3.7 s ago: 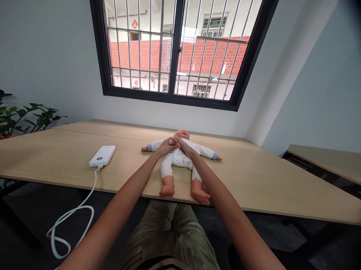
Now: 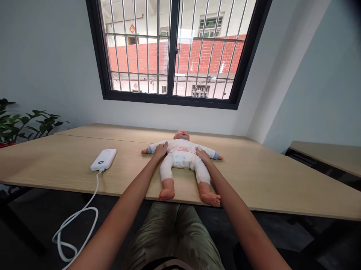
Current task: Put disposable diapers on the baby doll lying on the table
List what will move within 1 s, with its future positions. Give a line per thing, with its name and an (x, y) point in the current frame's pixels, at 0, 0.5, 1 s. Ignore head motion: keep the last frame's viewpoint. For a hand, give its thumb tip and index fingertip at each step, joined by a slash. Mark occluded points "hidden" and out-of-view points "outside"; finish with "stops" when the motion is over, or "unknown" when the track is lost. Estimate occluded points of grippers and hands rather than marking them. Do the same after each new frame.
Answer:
baby doll in white clothes: (182, 154) (182, 152) (187, 140)
white disposable diaper: (183, 158) (182, 158) (186, 149)
left hand: (169, 142)/(166, 149) (174, 137)/(178, 146) (182, 136)/(180, 130)

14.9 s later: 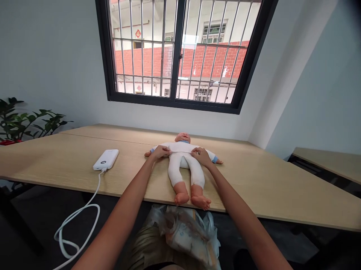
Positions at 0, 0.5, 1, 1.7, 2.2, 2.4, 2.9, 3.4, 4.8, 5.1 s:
white disposable diaper: (185, 235) (185, 235) (185, 235) (185, 235) (185, 235) (185, 235) (189, 231) (199, 243) (208, 249) (215, 252)
left hand: (174, 153)/(170, 153) (183, 148)/(173, 152) (184, 149)/(173, 153) (184, 151)/(174, 154) (186, 149)/(176, 152) (187, 189)/(177, 197) (184, 236)/(173, 238) (177, 245)/(180, 237) (196, 252)/(203, 265) unknown
right hand: (193, 152)/(192, 154) (185, 151)/(185, 149) (184, 151)/(185, 147) (184, 152)/(188, 151) (186, 153)/(188, 151) (200, 176)/(198, 171) (207, 231)/(211, 253) outside/(197, 235) (204, 251)/outside (201, 252)/(199, 249)

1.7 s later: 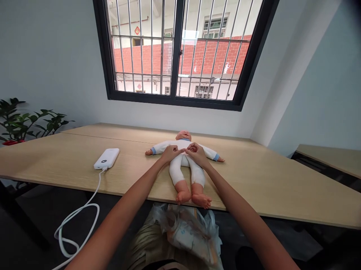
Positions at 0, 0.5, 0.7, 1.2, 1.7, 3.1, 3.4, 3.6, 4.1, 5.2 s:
white disposable diaper: (187, 232) (187, 232) (187, 232) (190, 230) (200, 241) (209, 248) (216, 251) (247, 232) (238, 216) (236, 220)
left hand: (185, 149)/(175, 152) (186, 147)/(177, 150) (188, 188)/(178, 196) (185, 234)/(174, 236) (178, 244)/(181, 235) (196, 252)/(204, 265) unknown
right hand: (185, 150)/(189, 149) (187, 151)/(189, 149) (201, 174)/(199, 169) (209, 229)/(213, 251) outside/(198, 234) (205, 250)/(201, 269) (202, 251)/(200, 248) (259, 217)/(246, 204) (235, 187)/(236, 186) (227, 187)/(228, 192)

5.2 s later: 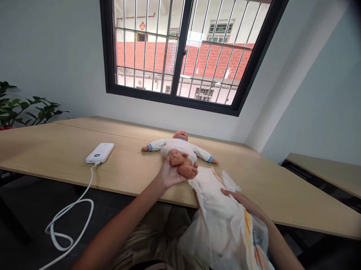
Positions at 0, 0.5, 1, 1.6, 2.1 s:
white disposable diaper: (226, 221) (177, 178) (175, 168) (174, 176) (174, 176)
left hand: (178, 148)/(187, 154) (190, 111)/(200, 116) (172, 170)/(188, 172) (155, 178)/(173, 188) (147, 180)/(160, 180)
right hand: (219, 188)/(220, 194) (180, 160)/(179, 161) (192, 161)/(193, 160) (184, 168)/(184, 177) (193, 183)/(181, 170)

